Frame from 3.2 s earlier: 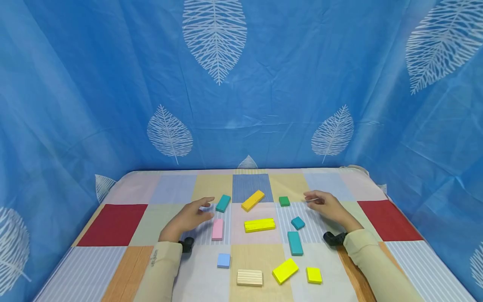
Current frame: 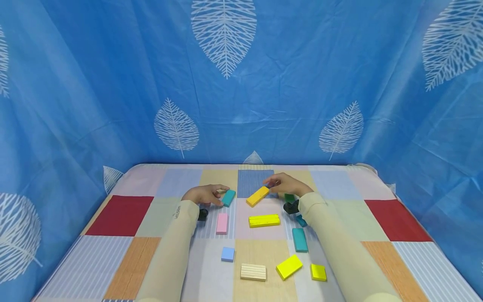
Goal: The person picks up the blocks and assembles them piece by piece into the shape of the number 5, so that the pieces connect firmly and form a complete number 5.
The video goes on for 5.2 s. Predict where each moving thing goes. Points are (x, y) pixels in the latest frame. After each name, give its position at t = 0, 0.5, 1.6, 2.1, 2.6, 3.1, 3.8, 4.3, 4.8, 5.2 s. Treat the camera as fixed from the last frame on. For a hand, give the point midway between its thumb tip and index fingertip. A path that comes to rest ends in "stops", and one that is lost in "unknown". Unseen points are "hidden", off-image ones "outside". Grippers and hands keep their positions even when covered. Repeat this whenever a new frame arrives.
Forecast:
teal rectangular block: (228, 198) (229, 198) (228, 197) (228, 197) (228, 198) (229, 199) (235, 198) (238, 198) stops
left hand: (227, 199) (227, 199) (227, 198) (227, 198) (227, 199) (227, 199) (233, 198) (237, 199) stops

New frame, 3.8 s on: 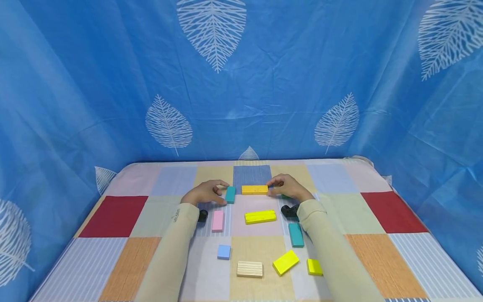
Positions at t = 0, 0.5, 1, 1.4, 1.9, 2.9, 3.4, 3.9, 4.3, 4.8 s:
right hand: (269, 190) (269, 191) (268, 190) (268, 190) (269, 190) (281, 182) (292, 189) (291, 193) (290, 192) (285, 191)

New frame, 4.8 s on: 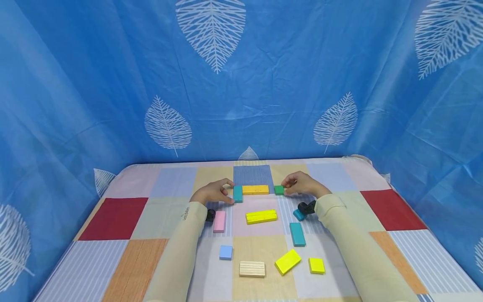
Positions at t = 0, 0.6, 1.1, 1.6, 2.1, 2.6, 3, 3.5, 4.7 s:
left hand: (236, 196) (236, 195) (236, 196) (236, 195) (235, 194) (232, 189) (230, 190) (229, 200) (215, 221)
right hand: (285, 191) (281, 190) (279, 189) (279, 190) (279, 187) (283, 186) (283, 190) (282, 197) (276, 215)

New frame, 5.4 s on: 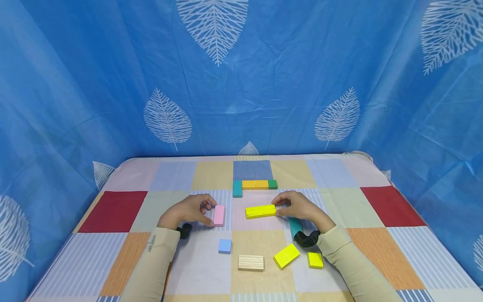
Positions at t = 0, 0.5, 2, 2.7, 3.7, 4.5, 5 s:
pink rectangular block: (219, 216) (221, 215) (234, 207) (235, 206) stops
left hand: (215, 218) (217, 217) (230, 208) stops

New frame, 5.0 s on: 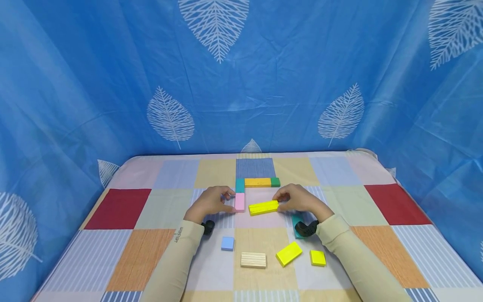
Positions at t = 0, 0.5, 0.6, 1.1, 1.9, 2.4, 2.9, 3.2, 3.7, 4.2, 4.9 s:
left hand: (236, 205) (236, 205) (236, 205) (236, 206) (236, 206) (236, 205) (236, 205) (236, 206) (231, 204) (233, 217) (230, 240)
right hand: (278, 207) (276, 205) (275, 205) (273, 204) (273, 204) (273, 205) (274, 206) (274, 205) (282, 197) (299, 196) (307, 204)

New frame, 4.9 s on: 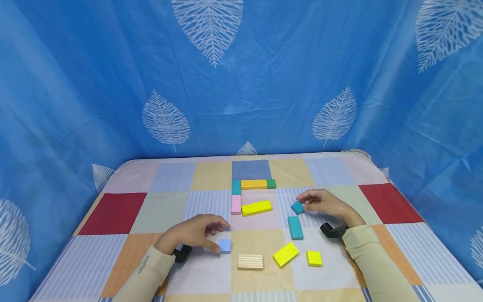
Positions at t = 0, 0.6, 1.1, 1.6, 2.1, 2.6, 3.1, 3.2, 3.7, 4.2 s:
small teal square block: (298, 208) (298, 207) (294, 206) (290, 206) (286, 206) (282, 207) (278, 208) stops
right hand: (303, 205) (303, 207) (300, 206) (295, 207) (291, 208) (286, 208) (283, 209) stops

